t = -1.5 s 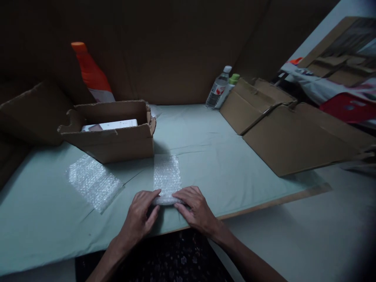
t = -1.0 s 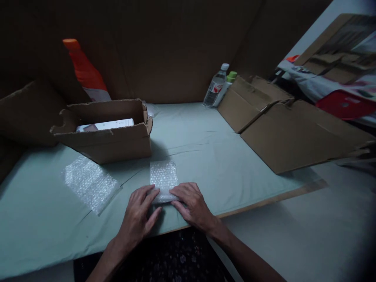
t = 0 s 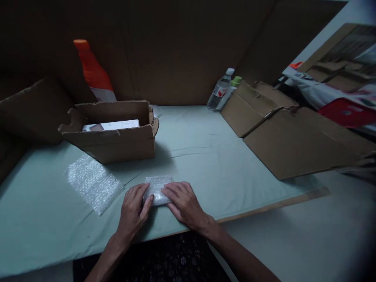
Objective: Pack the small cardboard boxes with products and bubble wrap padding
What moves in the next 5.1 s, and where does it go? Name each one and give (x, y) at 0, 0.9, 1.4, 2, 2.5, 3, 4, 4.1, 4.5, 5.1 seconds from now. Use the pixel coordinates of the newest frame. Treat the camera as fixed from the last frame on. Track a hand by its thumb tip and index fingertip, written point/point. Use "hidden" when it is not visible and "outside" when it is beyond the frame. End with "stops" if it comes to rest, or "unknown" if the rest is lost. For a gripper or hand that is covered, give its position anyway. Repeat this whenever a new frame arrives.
bubble wrap strip: (158, 192) (162, 201) (164, 206) (163, 205) (166, 199) (159, 208) (166, 161) (164, 162) (157, 169) (152, 176)
left hand: (150, 196)/(150, 185) (161, 209)/(161, 199) (161, 211)/(164, 199) (164, 217)/(165, 212) (151, 205)/(156, 200) (161, 222)/(167, 203) (153, 207)/(157, 198) stops
right hand: (168, 201)/(161, 192) (159, 204)/(158, 191) (168, 199)/(166, 183) (165, 205)/(161, 187) (171, 193)/(169, 184) (166, 209)/(158, 200) (175, 161)/(177, 151) (171, 162)/(172, 153) (163, 168)/(161, 160) (159, 175)/(155, 167)

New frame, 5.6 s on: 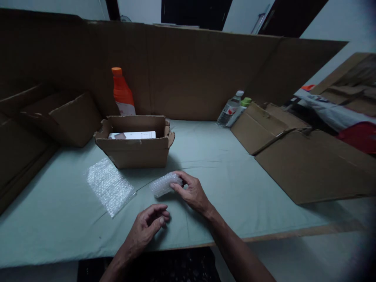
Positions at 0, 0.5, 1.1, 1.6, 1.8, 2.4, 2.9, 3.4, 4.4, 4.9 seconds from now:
bubble wrap strip: (166, 184) (166, 180) (166, 182) (165, 183) (165, 182) (180, 171) (197, 129) (150, 111) (162, 140) (160, 139)
left hand: (165, 216)/(166, 209) (165, 214)/(166, 207) (156, 200)/(156, 198) (150, 197)/(151, 192) (149, 196)/(151, 191) (142, 178)/(142, 166) (132, 154)/(136, 146) (131, 154)/(135, 147) (128, 155)/(134, 148) (116, 157)/(102, 143)
right hand: (172, 184)/(169, 177) (173, 180)/(170, 173) (172, 181)/(170, 176) (172, 182)/(170, 176) (173, 181)/(172, 175) (189, 169)/(189, 166) (204, 129)/(205, 124) (157, 109)/(157, 105) (162, 139)/(166, 143) (180, 148)/(179, 143)

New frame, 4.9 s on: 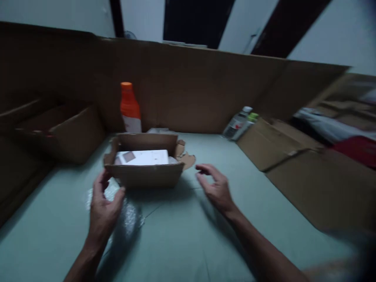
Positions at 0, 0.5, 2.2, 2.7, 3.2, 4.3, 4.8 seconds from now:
bubble wrap strip: (173, 161) (193, 166) (184, 176) (184, 176) (158, 156) hidden hidden
small cardboard box with white product: (146, 164) (157, 167) hidden hidden (142, 160) (32, 179) (32, 179)
bubble wrap sheet: (125, 219) (125, 219) (125, 219) (125, 219) hidden (107, 213) (170, 168)
small cardboard box with red product: (68, 135) hidden (72, 128) (73, 131) stops
left hand: (123, 183)/(107, 166) (152, 190)/(142, 177) (72, 141)/(79, 133) (103, 183)/(104, 163) unknown
right hand: (196, 172)/(194, 166) (188, 187)/(187, 178) unknown

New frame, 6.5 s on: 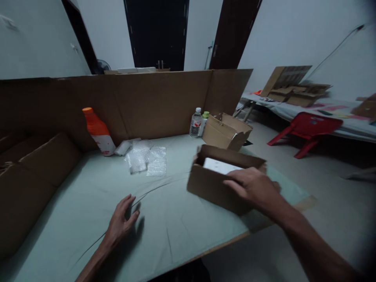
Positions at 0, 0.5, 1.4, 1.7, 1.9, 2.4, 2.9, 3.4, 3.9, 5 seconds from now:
small cardboard box with white product: (226, 179) (157, 199) (157, 177) (155, 176) (157, 172) (149, 165) (137, 152) stops
long bubble wrap strip: (137, 160) (137, 160) (112, 169) (100, 174) (91, 178) (116, 204) (119, 190) (147, 210) (140, 210) (152, 228)
left hand: (136, 210)/(135, 198) (119, 238)/(116, 215) unknown
right hand: (222, 180)/(222, 181) (197, 195)/(192, 184) (171, 185)/(172, 178) (172, 185)/(171, 176) (171, 184)/(172, 177) (163, 180)/(166, 174) (159, 167)/(159, 161) (149, 199)/(153, 199) (143, 176)/(144, 168) (144, 195)/(140, 187)

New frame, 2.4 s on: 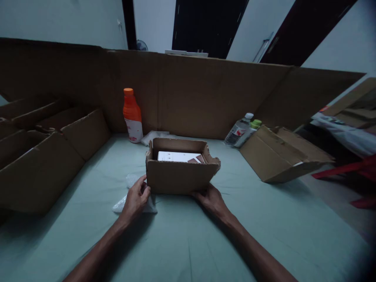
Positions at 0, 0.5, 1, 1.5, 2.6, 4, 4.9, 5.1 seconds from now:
small cardboard box with white product: (179, 168) (169, 150) stops
long bubble wrap strip: (136, 200) (141, 185) (165, 216) (159, 215) (168, 239) (162, 237) (165, 215) (163, 218)
left hand: (149, 186)/(150, 177) (143, 171)/(143, 163) (161, 247)/(180, 232) (162, 280)/(176, 257) (165, 252)/(174, 245) (156, 240)/(160, 232) (147, 259)/(153, 237) (148, 256)/(156, 240)
right hand: (192, 191)/(194, 183) (187, 173)/(187, 165) (174, 209)/(178, 210) (170, 179)/(171, 169) (167, 200)/(163, 189) outside (174, 257)/(167, 251) (176, 254)/(169, 245)

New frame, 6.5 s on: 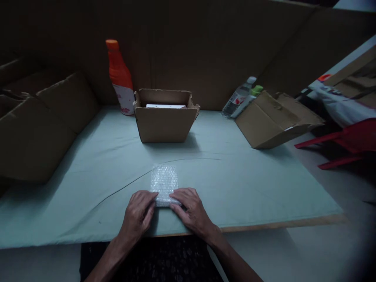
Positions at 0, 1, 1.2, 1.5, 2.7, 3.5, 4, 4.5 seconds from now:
long bubble wrap strip: (164, 187) (162, 186) (162, 186) (165, 199) (163, 195) (165, 199) (168, 203) (165, 204)
left hand: (152, 202)/(160, 195) (156, 198)/(155, 181) (156, 204)/(161, 191) (155, 211)/(161, 206) (154, 192)/(158, 184) (158, 199)/(160, 194) (155, 201)/(161, 199) (159, 206)/(162, 194)
right hand: (171, 204)/(168, 197) (170, 195)/(170, 189) (171, 193)/(168, 184) (171, 213)/(168, 203) (174, 203)/(166, 193) (178, 204)/(168, 193) (171, 208)/(167, 183) (169, 208)/(163, 194)

